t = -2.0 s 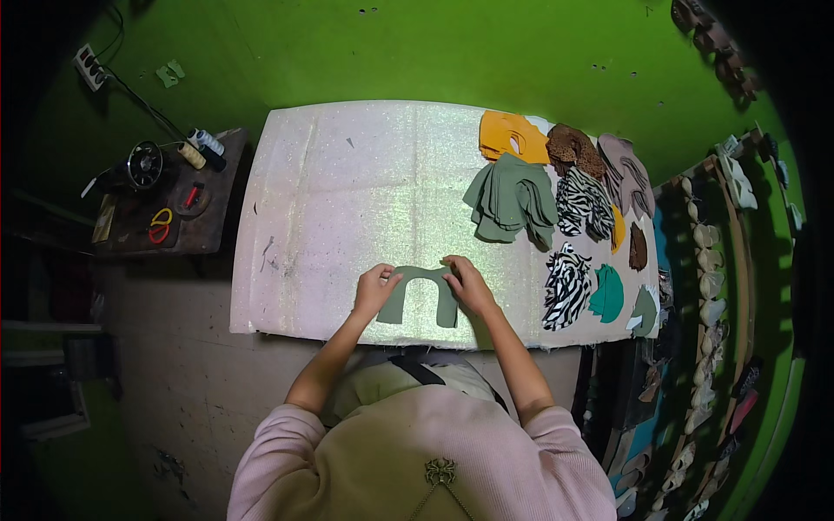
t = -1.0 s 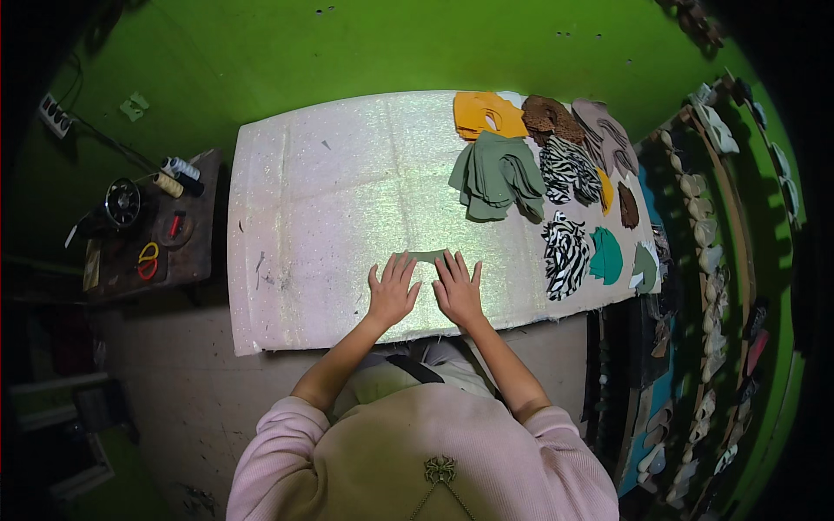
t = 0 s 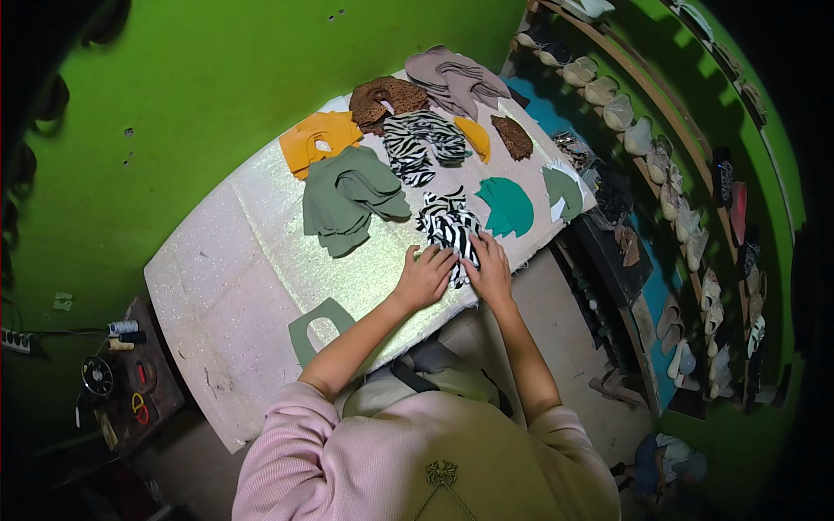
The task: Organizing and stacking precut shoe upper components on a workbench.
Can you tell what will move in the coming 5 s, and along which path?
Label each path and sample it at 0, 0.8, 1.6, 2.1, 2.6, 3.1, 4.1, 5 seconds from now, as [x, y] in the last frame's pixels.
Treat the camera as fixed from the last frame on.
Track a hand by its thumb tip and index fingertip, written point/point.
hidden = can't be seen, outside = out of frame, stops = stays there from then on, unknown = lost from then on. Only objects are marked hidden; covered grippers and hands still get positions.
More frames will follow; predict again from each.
zebra-print toe cap piece: [453, 253] [409, 246] [312, 305] stops
left hand: [447, 276]/[456, 256] [401, 283]/[401, 265] [341, 337]/[326, 320] [342, 336]/[327, 318] [341, 334]/[328, 316] [342, 335]/[328, 318] [339, 331]/[321, 314] [329, 333]/[312, 309]
right hand: [466, 260]/[473, 235] [426, 263]/[422, 242] [333, 305]/[317, 299] [334, 305]/[316, 299] [332, 306]/[315, 298] [332, 309]/[318, 296] [344, 327]/[332, 306] [333, 329]/[324, 306]

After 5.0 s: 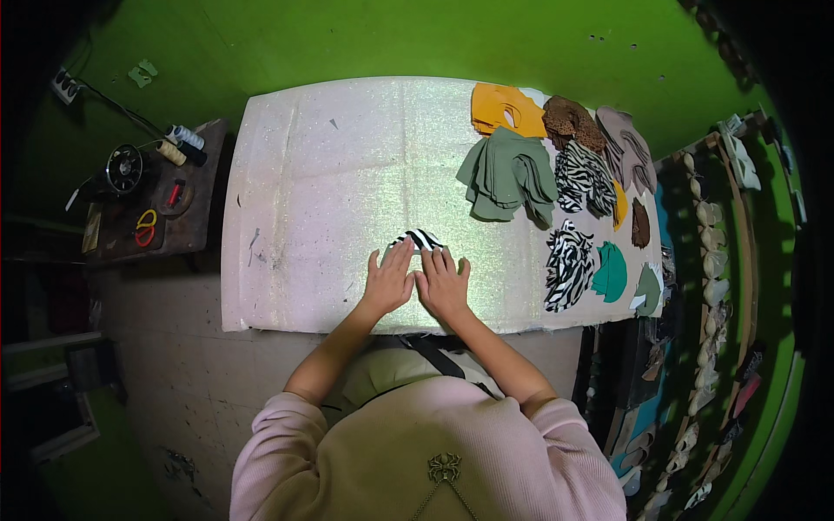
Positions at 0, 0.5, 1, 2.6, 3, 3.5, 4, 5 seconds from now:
left hand: [410, 276]/[411, 244] [397, 273]/[402, 242] [414, 273]/[423, 243] [388, 290]/[406, 266] [378, 324]/[397, 301] [392, 249]/[385, 244] [398, 243]/[386, 244] [400, 246]/[388, 246]
right hand: [418, 274]/[425, 249] [424, 274]/[437, 248] [416, 275]/[432, 244] [414, 269]/[423, 242] [415, 265]/[424, 237] [409, 265]/[416, 238] [403, 270]/[412, 240] [436, 252]/[453, 241]

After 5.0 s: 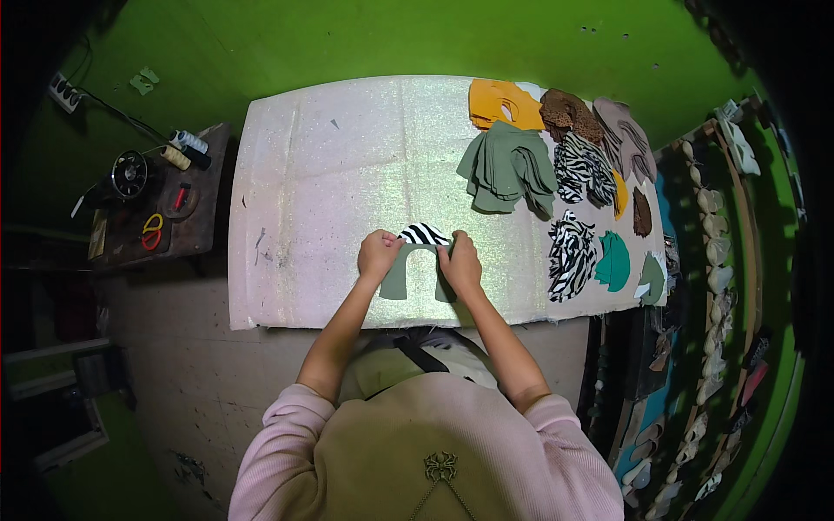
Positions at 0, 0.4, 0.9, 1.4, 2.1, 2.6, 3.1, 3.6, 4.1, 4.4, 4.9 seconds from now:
green U-shaped shoe upper piece: [421, 247] [417, 245] [365, 221] [289, 182] [282, 124] [281, 115] [282, 114] [277, 110] stops
zebra-print toe cap piece: [422, 234] [418, 231] [365, 206] [292, 169] [284, 116] [281, 107] [282, 106] [277, 102] stops
left hand: [403, 241]/[392, 242] [398, 238]/[390, 238] [346, 217]/[343, 217] [282, 181]/[279, 182] [276, 127]/[272, 130] [275, 118]/[271, 122] [276, 120]/[271, 123] [274, 120]/[272, 117] [310, 164]/[308, 158] [346, 183]/[343, 179] [431, 206]/[431, 201]
right hand: [440, 246]/[456, 235] [436, 240]/[442, 238] [391, 210]/[393, 211] [318, 169]/[320, 173] [308, 118]/[309, 121] [302, 109]/[309, 108] [303, 109]/[311, 102] [304, 107]/[310, 99] [332, 155]/[336, 154] [368, 178]/[371, 179] [466, 205]/[465, 204]

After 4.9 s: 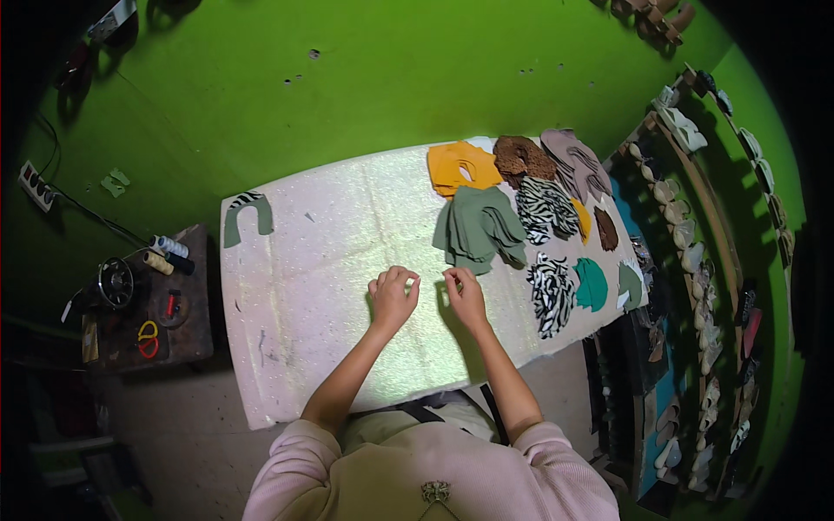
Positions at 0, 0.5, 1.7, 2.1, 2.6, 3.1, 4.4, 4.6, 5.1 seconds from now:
green U-shaped shoe upper piece: hidden [479, 218] [484, 210] [502, 226] [466, 313] [457, 298] [456, 311] stops
left hand: [416, 284]/[415, 280] [460, 247]/[455, 235] [463, 227]/[464, 221] [474, 241]/[477, 235] [438, 322]/[439, 317] [437, 313]/[435, 298] [499, 314]/[501, 304] [526, 311]/[530, 301] [542, 308]/[548, 286]
right hand: [447, 277]/[446, 275] [505, 242]/[503, 237] [497, 221]/[502, 208] [523, 234]/[527, 228] [490, 312]/[489, 307] [479, 299]/[479, 293] [509, 313]/[510, 309] [535, 317]/[537, 311] [548, 323]/[563, 311]

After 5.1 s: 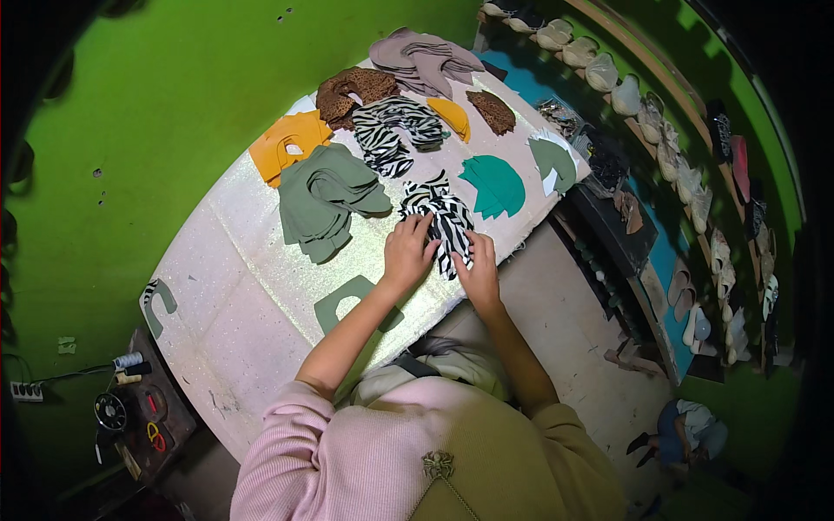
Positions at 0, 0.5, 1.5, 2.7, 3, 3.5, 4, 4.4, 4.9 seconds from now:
zebra-print toe cap piece: [446, 237] [447, 235] [448, 246] [336, 282] stops
left hand: [437, 242]/[430, 214] [436, 239]/[424, 222] [435, 269]/[428, 262] [327, 316]/[322, 310] [355, 323]/[343, 308] [360, 318]/[344, 303] [362, 312]/[342, 295] stops
right hand: [455, 254]/[467, 232] [452, 258]/[464, 234] [454, 260]/[460, 250] [346, 270]/[340, 267] stops

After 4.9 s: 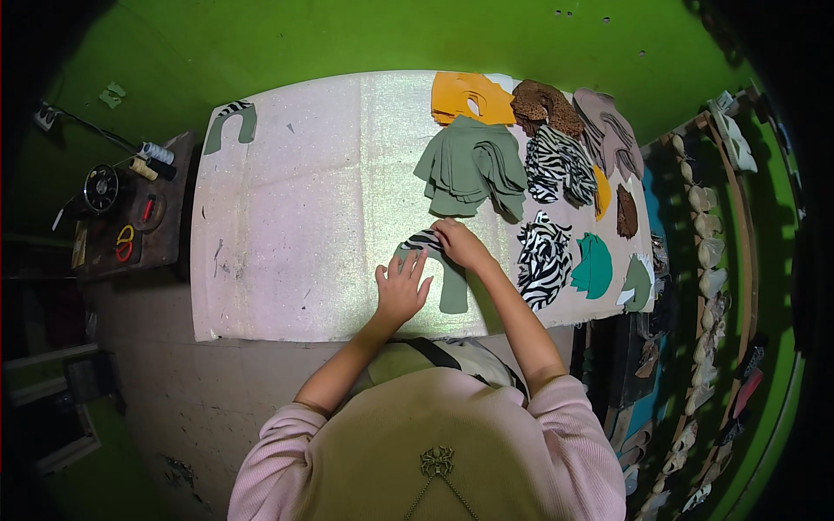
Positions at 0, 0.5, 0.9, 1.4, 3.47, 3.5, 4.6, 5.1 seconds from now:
left hand: [428, 279]/[424, 251] [428, 279]/[423, 251] [426, 278]/[422, 250] [427, 277]/[422, 248] [422, 282]/[435, 252] [422, 281]/[435, 252] [423, 277]/[427, 242] [411, 272]/[424, 241]
right hand: [436, 234]/[432, 230] [437, 239]/[432, 228] [436, 240]/[432, 226] [435, 243]/[431, 227] [431, 292]/[440, 257] [430, 295]/[440, 260] [425, 266]/[438, 235] [420, 269]/[432, 236]

